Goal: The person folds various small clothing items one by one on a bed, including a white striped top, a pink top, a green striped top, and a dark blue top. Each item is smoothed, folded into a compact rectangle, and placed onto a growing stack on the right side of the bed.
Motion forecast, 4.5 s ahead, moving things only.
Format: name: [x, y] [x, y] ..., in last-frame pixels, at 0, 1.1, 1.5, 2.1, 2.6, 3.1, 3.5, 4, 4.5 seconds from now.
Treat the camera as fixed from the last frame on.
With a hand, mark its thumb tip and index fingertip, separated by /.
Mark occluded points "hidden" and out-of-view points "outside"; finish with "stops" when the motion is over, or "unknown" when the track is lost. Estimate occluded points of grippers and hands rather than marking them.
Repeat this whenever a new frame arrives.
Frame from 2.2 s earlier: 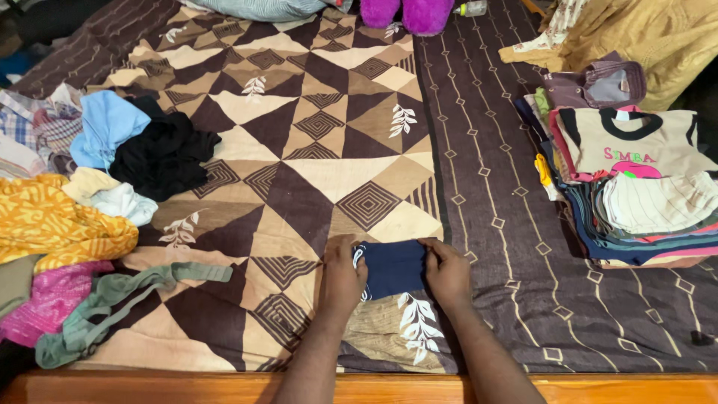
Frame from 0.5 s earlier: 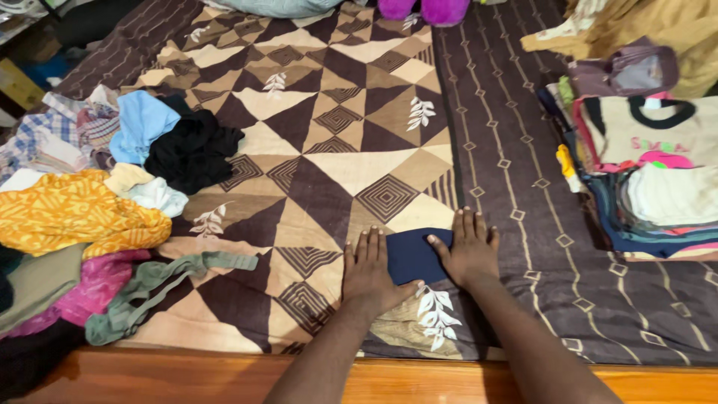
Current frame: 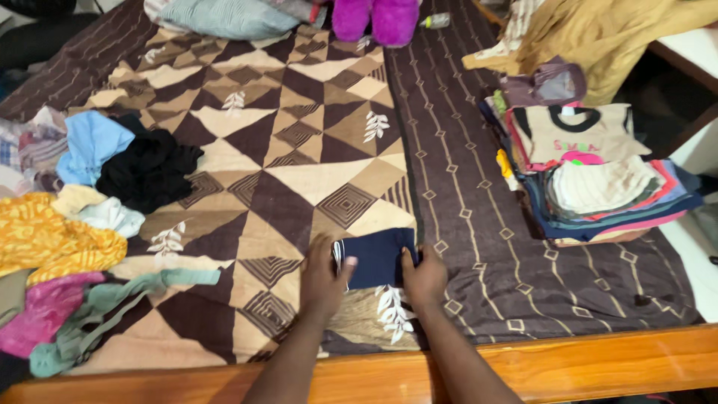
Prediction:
folded navy garment with white trim: [376, 258] [576, 173] [583, 180] [570, 179] [598, 195] [605, 196] [601, 200] [596, 194] [600, 194]
left hand: [353, 258]/[329, 238] [438, 254]/[421, 236] stops
right hand: [404, 249]/[416, 249] [610, 156]/[606, 160] [616, 164]/[627, 157] [539, 179]/[555, 160] [569, 204]/[593, 172] [578, 206]/[597, 175] [575, 208]/[594, 180] [597, 188]/[617, 165] [625, 198]/[604, 212]

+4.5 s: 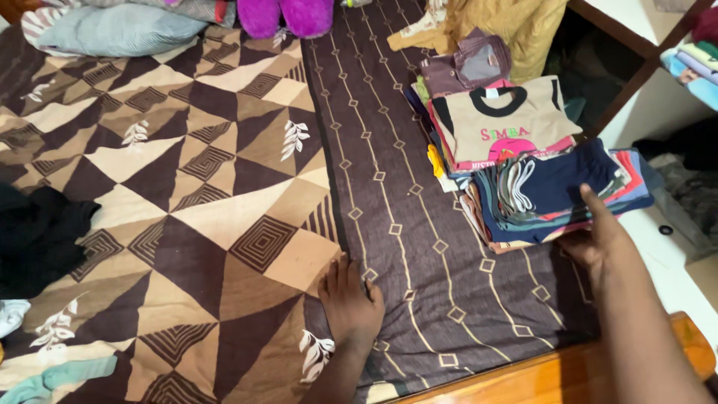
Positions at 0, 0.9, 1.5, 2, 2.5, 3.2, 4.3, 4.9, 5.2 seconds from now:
folded navy garment with white trim: [558, 183] [585, 168] hidden hidden hidden hidden hidden [310, 313] [309, 316]
stack of folded multicolored small clothes: [554, 202] [629, 186] [302, 319] [294, 384] [331, 370] [329, 388] [304, 384] [324, 370] [322, 379]
left hand: [368, 285]/[353, 265] [380, 290]/[358, 263] [293, 259]/[343, 231] [339, 290]/[323, 260] [369, 307]/[313, 278] [355, 314]/[322, 276] [343, 301]/[330, 275] [344, 304]/[339, 276] [342, 302]/[329, 281]
right hand: [584, 188]/[564, 202] [620, 178]/[641, 163] [367, 301]/[404, 247] [421, 277]/[396, 258] [401, 291]/[393, 270] [412, 273]/[416, 258] [382, 299]/[397, 272] [382, 292]/[405, 275] [401, 284]/[419, 285]

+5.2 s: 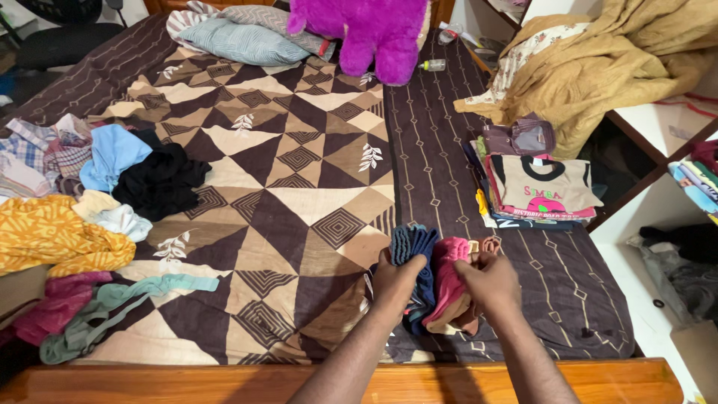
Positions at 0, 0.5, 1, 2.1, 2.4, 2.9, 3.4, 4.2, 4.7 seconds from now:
stack of folded multicolored small clothes: [433, 281] [434, 282] [438, 285] [445, 291] stops
left hand: [422, 260]/[406, 250] [432, 252]/[422, 248] [429, 261]/[425, 249] [428, 267]/[442, 260] [440, 276]/[439, 255] [443, 283]/[434, 258] [437, 271]/[417, 252] [429, 279]/[409, 244] [437, 282]/[420, 249]
right hand: [458, 264]/[468, 270] [443, 259]/[454, 270] [458, 270]/[462, 274] [453, 280]/[475, 272] [467, 271]/[470, 269] [468, 275]/[473, 273] [471, 271]/[476, 270] [459, 272]/[480, 256] [444, 277]/[459, 264]

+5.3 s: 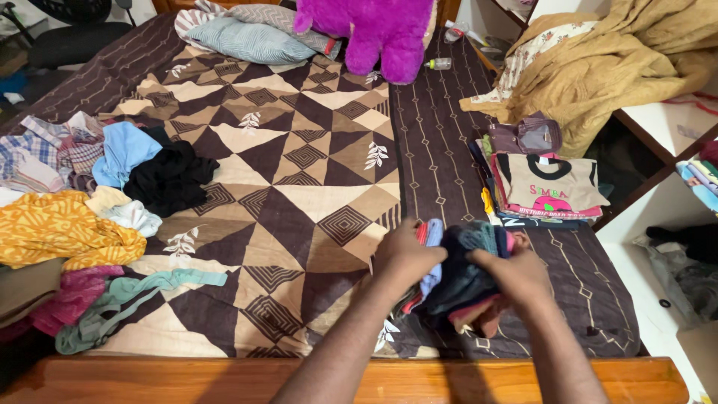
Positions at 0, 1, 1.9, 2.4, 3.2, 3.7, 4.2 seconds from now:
folded navy garment with white trim: hidden [360, 203] [387, 262] [388, 261] [479, 250] [556, 220] [549, 225]
stack of folded multicolored small clothes: [458, 272] [388, 230] [396, 278] [396, 279] [486, 262] [556, 231] [555, 236]
left hand: [442, 256]/[419, 229] [413, 202]/[412, 196] [389, 261]/[391, 256] [376, 263]/[358, 264] [460, 250]/[411, 233] [528, 231]/[493, 221] [486, 223]/[478, 229]
right hand: [479, 260]/[494, 258] [460, 215]/[432, 216] [468, 270]/[442, 273] [409, 286]/[444, 291] [499, 272]/[515, 261] [579, 231]/[597, 232] [586, 252]/[599, 253]

